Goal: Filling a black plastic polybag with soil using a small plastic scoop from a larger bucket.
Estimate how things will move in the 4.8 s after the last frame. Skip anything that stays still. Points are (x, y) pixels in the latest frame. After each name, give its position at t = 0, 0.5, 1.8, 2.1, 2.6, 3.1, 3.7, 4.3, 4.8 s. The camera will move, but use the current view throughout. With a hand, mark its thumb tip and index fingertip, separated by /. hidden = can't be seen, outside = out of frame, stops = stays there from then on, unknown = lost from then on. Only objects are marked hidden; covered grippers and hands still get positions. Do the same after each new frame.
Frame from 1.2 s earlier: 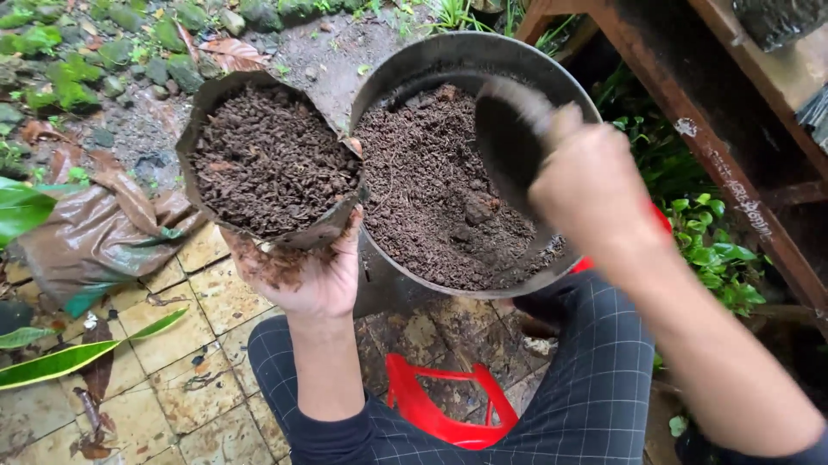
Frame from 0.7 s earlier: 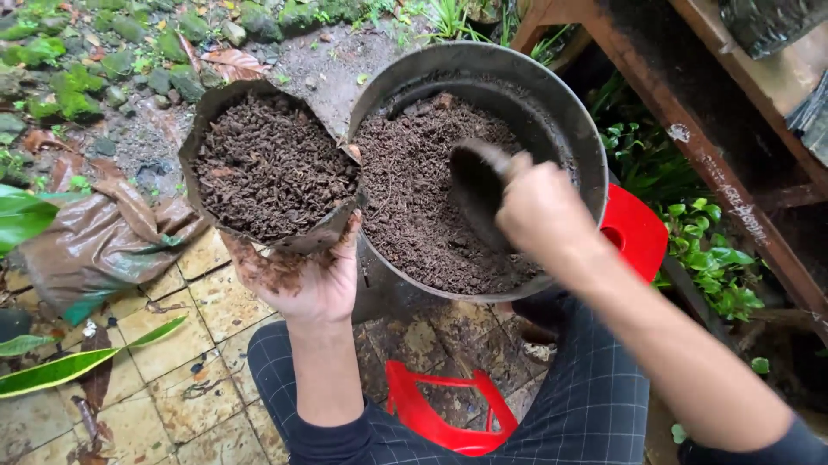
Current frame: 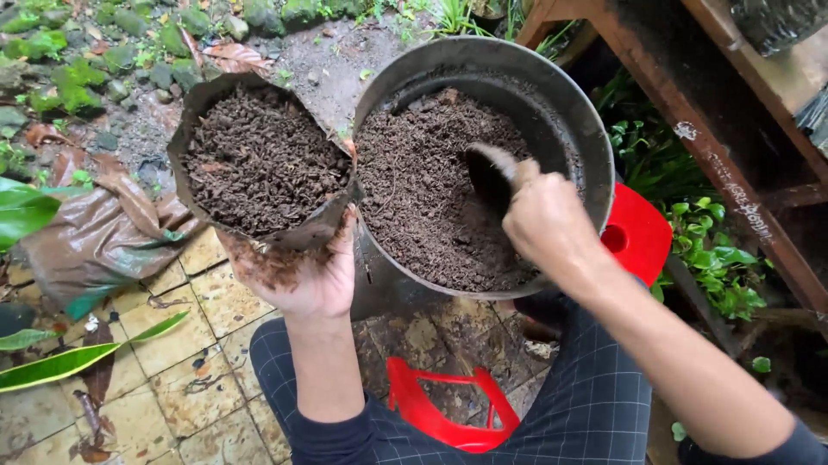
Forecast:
black polybag filled with soil: (263, 161) (280, 154) (288, 152) (277, 160) (279, 153) (296, 156) (273, 158) (258, 158) (253, 163)
small dark plastic scoop: (494, 183) (495, 180) (514, 175) (517, 159) (510, 181) (512, 180) (529, 157) (510, 162) (514, 160)
left hand: (238, 262)/(269, 172) (241, 228)/(285, 153) (248, 245)/(300, 169) (235, 234)/(287, 166) (240, 236)/(283, 166) (249, 242)/(300, 176) (231, 252)/(284, 174) (219, 247)/(257, 178) (215, 260)/(253, 184)
right hand: (544, 200)/(528, 181) (537, 196)/(533, 201) (553, 178)/(543, 182) (560, 171)/(557, 167) (552, 183)/(540, 190) (558, 180)/(551, 182) (568, 161)/(562, 159) (554, 164)/(546, 161) (558, 155)/(554, 155)

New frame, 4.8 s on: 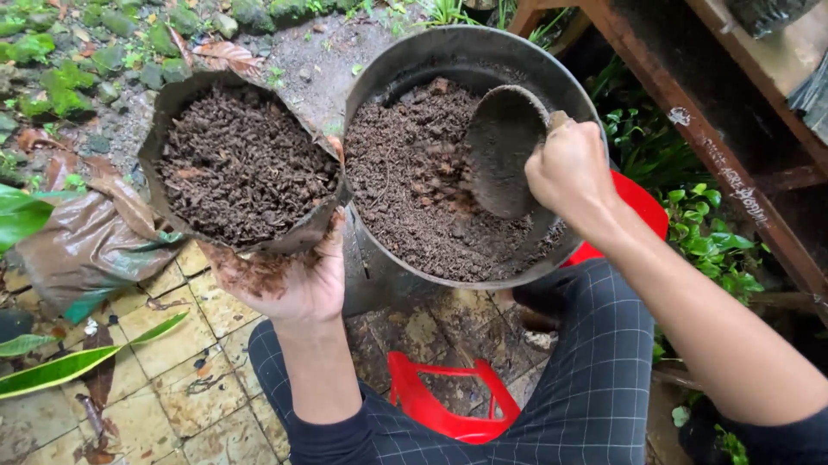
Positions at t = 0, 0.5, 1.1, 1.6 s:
small dark plastic scoop: (506, 150) (506, 157) (532, 136) (486, 125)
right hand: (550, 143)/(546, 144) (559, 155)/(555, 169) (572, 145)/(572, 162) (530, 152)/(507, 117)

